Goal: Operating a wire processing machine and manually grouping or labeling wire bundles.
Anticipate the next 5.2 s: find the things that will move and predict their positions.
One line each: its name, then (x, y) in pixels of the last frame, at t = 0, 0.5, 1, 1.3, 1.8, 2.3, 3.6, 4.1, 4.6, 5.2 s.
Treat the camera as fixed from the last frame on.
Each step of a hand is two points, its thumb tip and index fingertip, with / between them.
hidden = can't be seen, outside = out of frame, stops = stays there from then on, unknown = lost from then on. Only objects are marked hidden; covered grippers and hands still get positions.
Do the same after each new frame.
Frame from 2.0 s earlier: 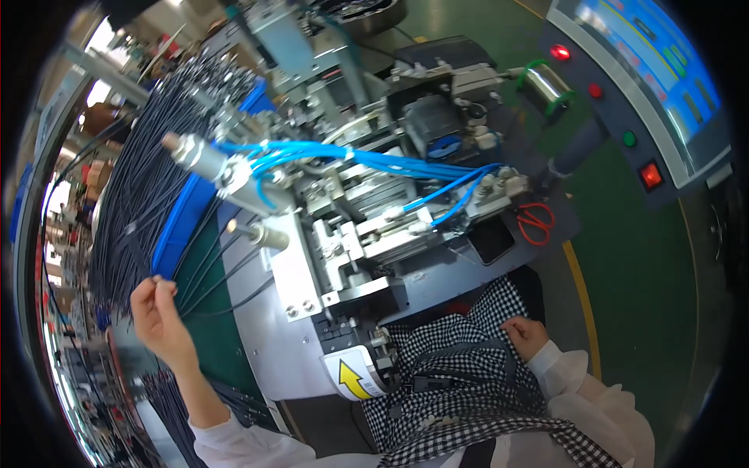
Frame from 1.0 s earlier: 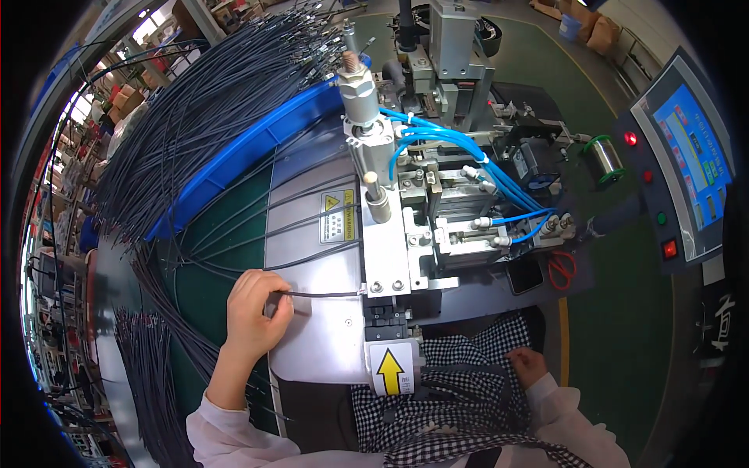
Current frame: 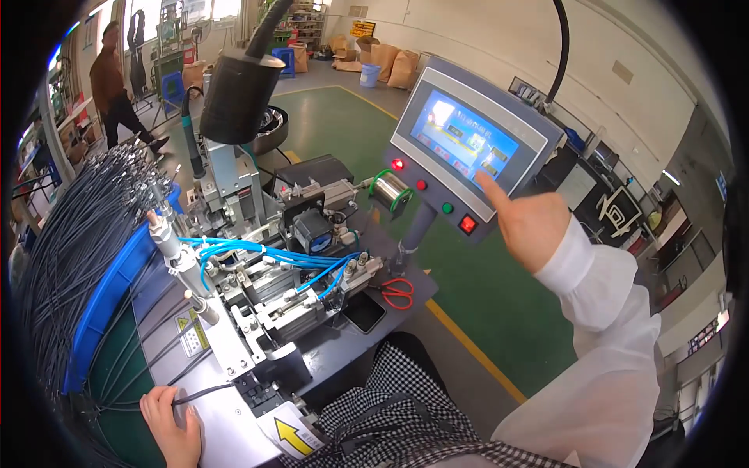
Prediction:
right hand: (508, 216)/(483, 179) (510, 182)/(478, 146) (482, 236)/(455, 200) (388, 246)/(379, 234) (269, 168)/(268, 168) (294, 175)/(292, 176) (327, 134)/(317, 141) (408, 292)/(403, 285) (419, 241)/(417, 221) (416, 191)/(412, 171)

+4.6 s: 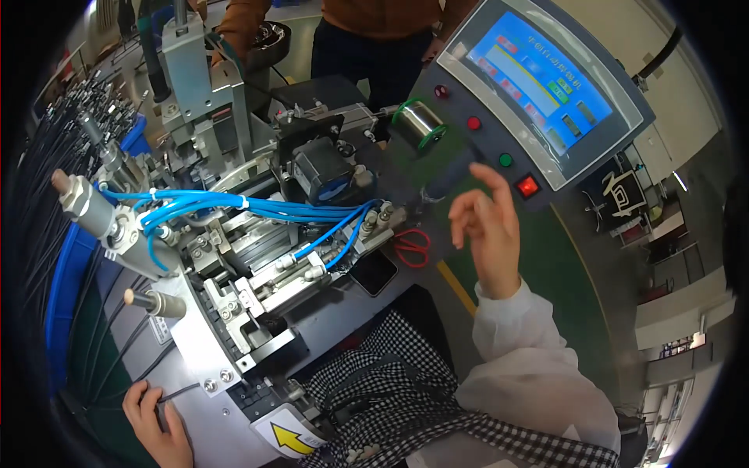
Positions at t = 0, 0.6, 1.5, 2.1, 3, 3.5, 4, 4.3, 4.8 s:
red-handled scissors: (410, 247) (410, 247) (410, 247) (415, 249) (377, 375) (123, 393) (106, 216) (126, 138) (146, 136)
right hand: (468, 198)/(464, 169) (474, 132)/(465, 106) (468, 142)/(456, 114) (421, 240)/(419, 224) (382, 380)/(374, 361) (322, 447)/(290, 432) (372, 383)/(359, 376) (376, 374)/(364, 369) (381, 374)/(370, 368)

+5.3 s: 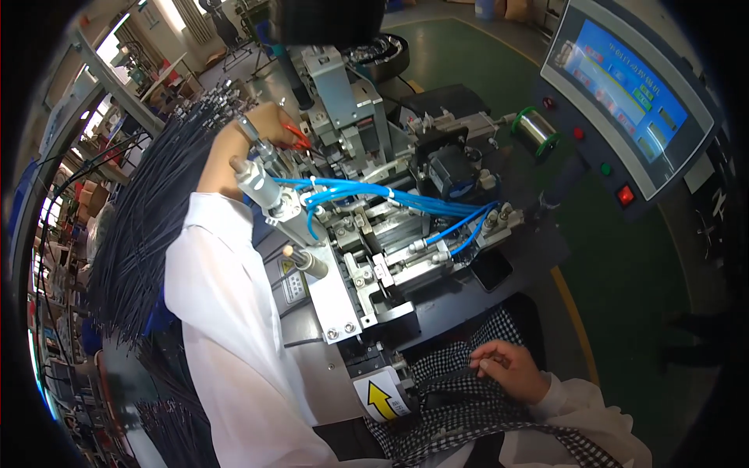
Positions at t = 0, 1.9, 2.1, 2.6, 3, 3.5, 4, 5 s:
red-handled scissors: (300, 138) (299, 140) (299, 139) (302, 141) (296, 140) (260, 130) (239, 385) (516, 247)
left hand: (291, 143)/(293, 136) (295, 144)/(296, 141) (294, 143)/(295, 141) (296, 144)/(296, 141) (291, 144)/(294, 140) (248, 136)/(247, 132) (225, 374)/(233, 362) (217, 321)/(223, 306)

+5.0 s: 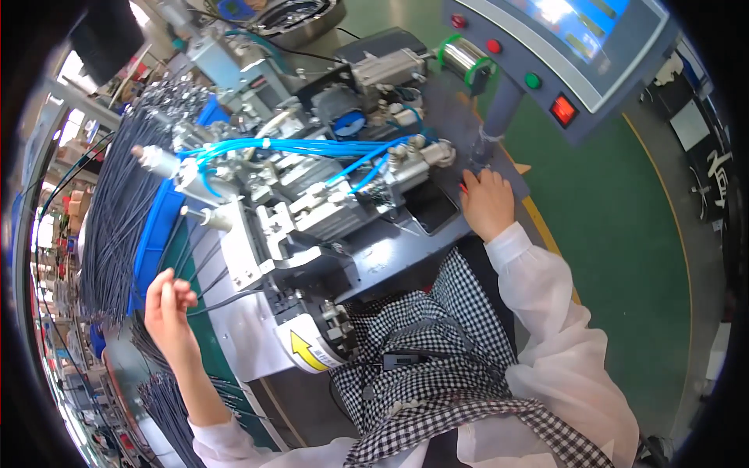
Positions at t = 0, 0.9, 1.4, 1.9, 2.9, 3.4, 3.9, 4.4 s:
left hand: (164, 287)/(168, 273) (204, 176)/(202, 171) (205, 176)/(204, 177) (207, 174)/(206, 175) (210, 170)/(206, 167) (219, 184)/(218, 173) (215, 185)/(210, 169) (214, 182)/(204, 165)
right hand: (463, 191)/(465, 170) (556, 67)/(508, 17) (532, 27)/outside (535, 32)/outside (487, 313)/(477, 291) (468, 289)/(462, 269) stops

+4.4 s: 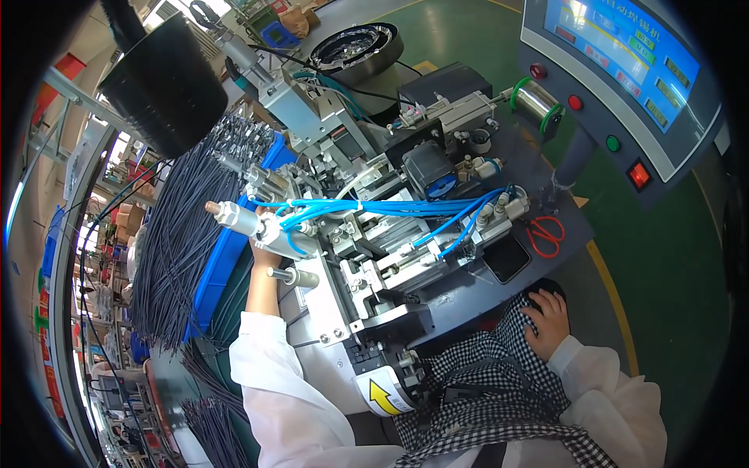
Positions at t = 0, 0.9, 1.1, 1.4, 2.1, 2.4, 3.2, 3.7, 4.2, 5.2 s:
left hand: (283, 220)/(272, 201) (286, 211)/(280, 204) (285, 214)/(281, 208) (284, 216)/(282, 214) (279, 218)/(277, 213) (284, 210)/(284, 200) (290, 206)/(285, 201) (287, 207)/(285, 203) stops
right hand: (530, 328)/(526, 311) (530, 327)/(526, 310) (530, 326)/(526, 311) (529, 327)/(526, 311) (526, 326)/(522, 310) (532, 327)/(528, 311) (685, 137)/(636, 64) (655, 80)/(613, 29) (652, 77)/(615, 30) (564, 367)/(562, 343)

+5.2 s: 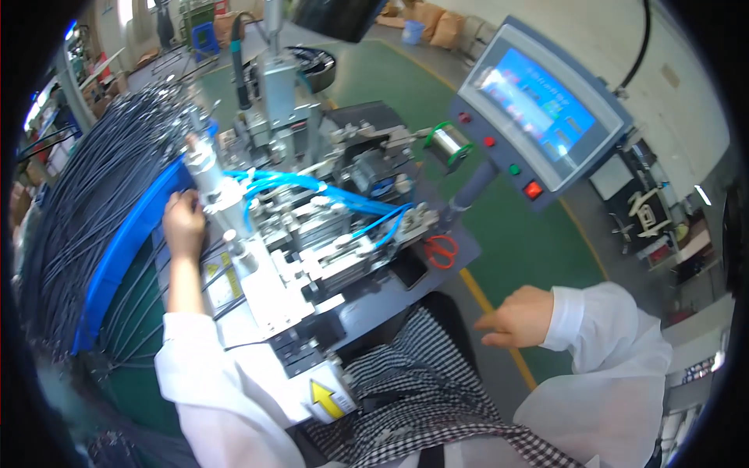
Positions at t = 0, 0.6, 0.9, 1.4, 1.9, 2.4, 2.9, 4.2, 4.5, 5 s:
black cable with metal connector: hidden hidden hidden hidden hidden hidden hidden (261, 434) (264, 429) (238, 405)
left hand: (200, 202)/(200, 197) (196, 202)/(184, 194) (183, 207)/(173, 203) (148, 219)/(143, 212) (161, 238)/(161, 232) (159, 232)/(159, 228) (58, 243)/(58, 242) (237, 421)/(238, 420) (247, 420)/(246, 416) (232, 409)/(225, 405)
right hand: (488, 341)/(479, 326) (447, 374)/(440, 367) (442, 373)/(435, 366) (440, 351)/(433, 341) (431, 339)/(426, 329) (432, 340)/(427, 330) (431, 336)/(428, 328) (398, 359)/(386, 352) (396, 363)/(387, 355) (396, 400)/(379, 395)

